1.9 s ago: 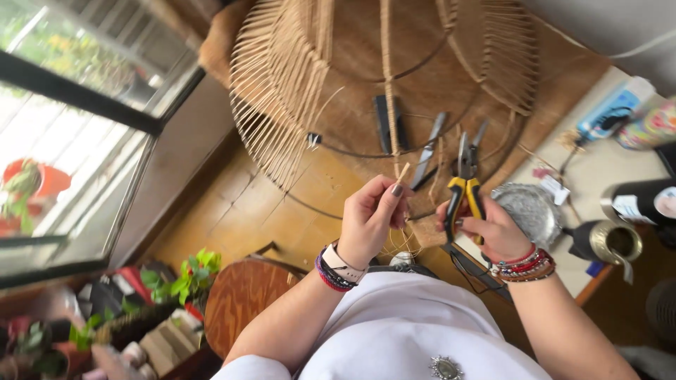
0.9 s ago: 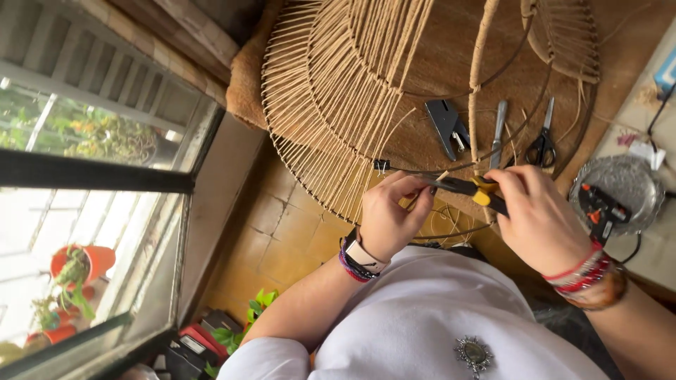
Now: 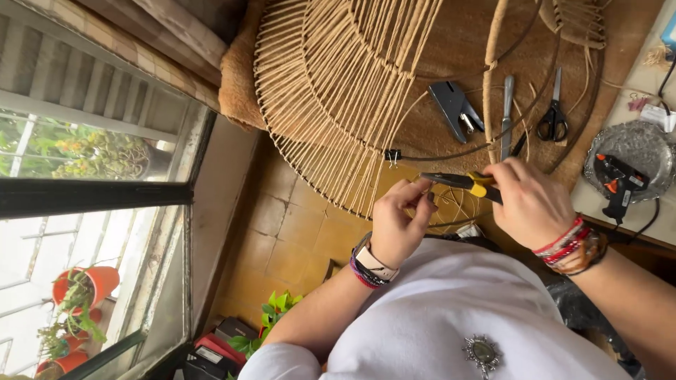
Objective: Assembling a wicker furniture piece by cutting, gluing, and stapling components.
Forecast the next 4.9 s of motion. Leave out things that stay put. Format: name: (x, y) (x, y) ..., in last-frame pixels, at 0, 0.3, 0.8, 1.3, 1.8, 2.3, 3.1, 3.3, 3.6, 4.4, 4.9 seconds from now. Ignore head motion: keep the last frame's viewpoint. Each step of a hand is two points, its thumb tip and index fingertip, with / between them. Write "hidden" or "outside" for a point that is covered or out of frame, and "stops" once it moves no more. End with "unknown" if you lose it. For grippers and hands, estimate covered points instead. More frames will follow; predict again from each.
yellow and black pliers: (470, 184) (470, 185) (492, 160) (488, 161) (477, 159) (476, 146) (439, 134) (438, 135) (440, 133) (440, 135) (513, 155)
short wicker strand: (408, 112) (408, 112) (416, 96) (392, 109) (396, 109) (408, 119) (409, 130) (407, 131) (406, 130) (411, 132) (412, 120)
left hand: (426, 196)/(435, 186) (424, 198)/(435, 183) (417, 111)/(408, 93) (399, 109)/(396, 108) (403, 109)/(399, 106) (411, 121)/(404, 123) (413, 136)/(409, 131) (410, 134)/(409, 131) (409, 134)/(407, 131) (412, 137)/(412, 125) (421, 129)/(416, 100)
right hand: (501, 198)/(487, 171) (497, 201)/(485, 174) (501, 176)/(500, 153) (499, 175)/(495, 156) (493, 176)/(484, 154) (491, 160)/(490, 139) (473, 141)/(460, 125) (473, 138)/(460, 124) (464, 144)/(456, 121) (461, 146)/(456, 123) (501, 171)/(511, 164)

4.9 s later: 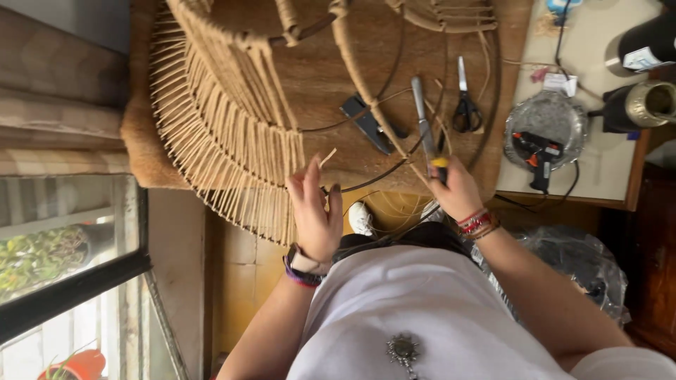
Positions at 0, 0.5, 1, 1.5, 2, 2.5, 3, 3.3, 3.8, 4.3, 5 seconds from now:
yellow and black pliers: (438, 160) (456, 136) stops
black and orange glue gun: (539, 156) (539, 156) (539, 156) (539, 156) (539, 156) (537, 147) (582, 151) (613, 162) (605, 183) (608, 203) (592, 197)
long wicker strand: hidden hidden hidden (363, 143) (406, 136) (428, 142) (430, 141) (441, 142) (454, 148) stops
left hand: (331, 182)/(316, 156) (335, 182)/(340, 173) (334, 126)/(339, 126) (381, 169)/(381, 163) (479, 166)/(479, 172) (497, 164)/(495, 168) (504, 165)/(503, 168) (509, 171)/(510, 173) (514, 175)/(515, 182) (512, 185)/(515, 195) (526, 180)/(520, 190)
right hand: (430, 180)/(438, 170) (460, 153)/(476, 130) (358, 147)/(353, 129) (398, 177)/(393, 180) (540, 175)/(536, 178) (525, 174)/(536, 172) (598, 156)/(587, 155) (624, 167)/(601, 170) (638, 173)/(593, 179) (596, 224)/(574, 211) (595, 204)/(582, 194)

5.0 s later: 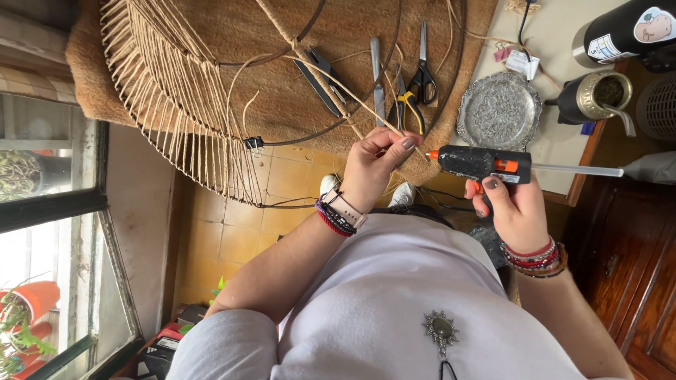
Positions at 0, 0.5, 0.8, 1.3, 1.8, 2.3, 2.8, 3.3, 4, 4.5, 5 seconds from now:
black and orange glue gun: (486, 167) (485, 166) (486, 166) (485, 168) (486, 172) (500, 152) (497, 136) stops
long wicker strand: (351, 95) (351, 95) (352, 94) (353, 94) (352, 94) (356, 94) (348, 96) (331, 101) (309, 93) (283, 82) (273, 81)
short wicker strand: (246, 109) (246, 109) (246, 109) (246, 109) (246, 109) (246, 109) (246, 109) (246, 109) (261, 107) (252, 141) (256, 145)
left hand: (417, 139)/(415, 151) (419, 138)/(417, 150) (419, 138)/(417, 149) (419, 137)/(417, 149) (418, 136)/(417, 146) (421, 130)/(423, 145) (405, 142)/(410, 146) (368, 160)/(358, 131) (260, 110)/(269, 106) (249, 146)/(252, 144) (256, 147)/(254, 136)
right hand: (488, 175)/(481, 165) (485, 172)/(473, 189) (482, 171)/(473, 193) (482, 173)/(477, 201) (483, 177)/(481, 209) (502, 157)/(490, 160) (501, 138)/(486, 143) (375, 158)/(367, 154) (316, 137)/(311, 139) (277, 112)/(280, 113) (266, 110)/(270, 112)

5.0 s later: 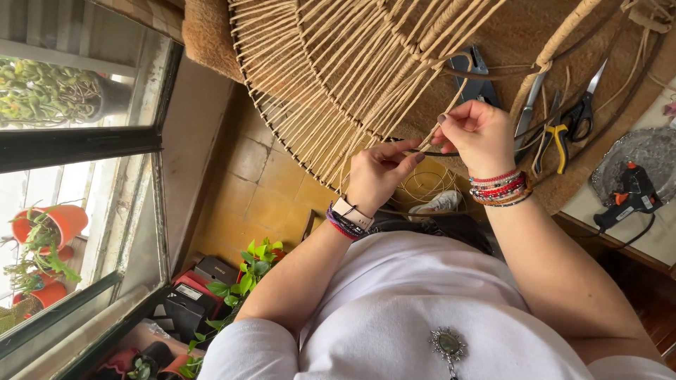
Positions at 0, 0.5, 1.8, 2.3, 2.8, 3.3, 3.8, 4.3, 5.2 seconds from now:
yellow and black pliers: (555, 133) (555, 133) (555, 133) (555, 133) (555, 137) (581, 141) (674, 131) (476, 177) (454, 159)
long wicker strand: (463, 87) (462, 87) (462, 88) (457, 95) (434, 111) (432, 117) (439, 112) (446, 105) (448, 103)
short wicker strand: (415, 152) (418, 151) (421, 145) (425, 142) hidden hidden hidden hidden hidden
right hand: (439, 117)/(442, 119) (442, 117)/(445, 120) (442, 119)/(445, 120) (444, 121)/(444, 119) (539, 164)/(558, 148) (572, 153)/(582, 154) (661, 133)/(654, 123) (481, 194)/(484, 179) (476, 177)/(470, 152)

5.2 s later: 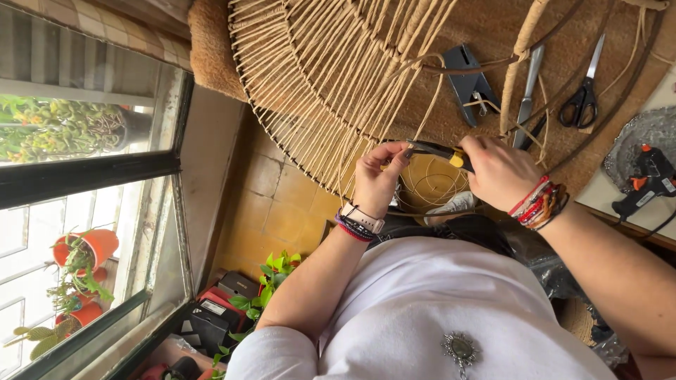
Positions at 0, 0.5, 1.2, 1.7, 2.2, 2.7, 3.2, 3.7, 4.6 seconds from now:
yellow and black pliers: (452, 156) (448, 153) (447, 152) (444, 153) (454, 149) (463, 147) (449, 151) (445, 153) (448, 146)
long wicker strand: (434, 100) (431, 99) (432, 95) (430, 96) (439, 93) (443, 98) (443, 94) (445, 95) (452, 93)
left hand: (413, 152)/(413, 145) (407, 143)/(413, 144) (407, 139)/(409, 139) (407, 143)/(407, 141) (417, 136)/(416, 134) (398, 158)/(398, 159) (421, 142)/(422, 160) (415, 145)/(422, 154) (415, 151)/(427, 140)
right hand: (475, 172)/(466, 148) (466, 167)/(458, 147) (455, 167)/(451, 159) (468, 169)/(460, 147) (477, 162)/(468, 143) (487, 160)/(473, 144) (469, 164)/(460, 139) stops

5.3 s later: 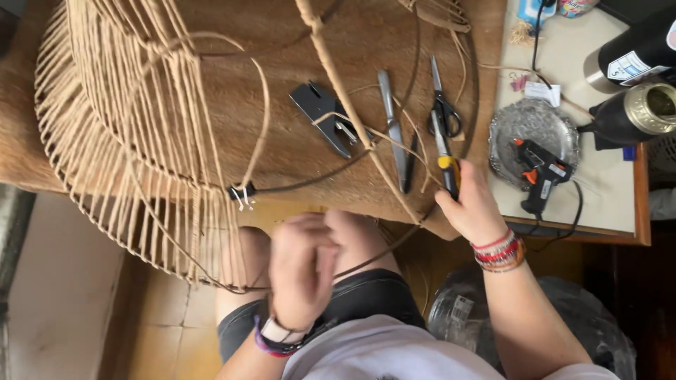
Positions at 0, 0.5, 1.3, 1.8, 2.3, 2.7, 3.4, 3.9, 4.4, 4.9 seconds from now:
yellow and black pliers: (446, 160) (413, 131) stops
dark grey plier stapler: (326, 116) (325, 114) (309, 251) (332, 220) (327, 190) (279, 189) (278, 192) (290, 200) (293, 167) (309, 130)
long wicker strand: (265, 111) (265, 111) (265, 111) (265, 111) (267, 100) (248, 104) (240, 104) (241, 106) (260, 113) (250, 110)
left hand: (332, 244)/(337, 248) (349, 142)/(314, 131) (313, 293)/(310, 306) (318, 278)/(328, 279) (252, 173)/(257, 175) (224, 188)/(245, 188) (213, 188)/(235, 191) (212, 183)/(241, 193) (253, 198)/(257, 173) (247, 192)/(264, 183)
right hand: (442, 191)/(451, 164) (411, 157)/(425, 126) (337, 274)/(333, 254) (314, 273)/(297, 219) (341, 211)/(352, 188) (306, 218)/(316, 193) (320, 209)/(322, 197) (331, 233)/(334, 220) (317, 201)/(331, 157) (437, 155)/(422, 150)

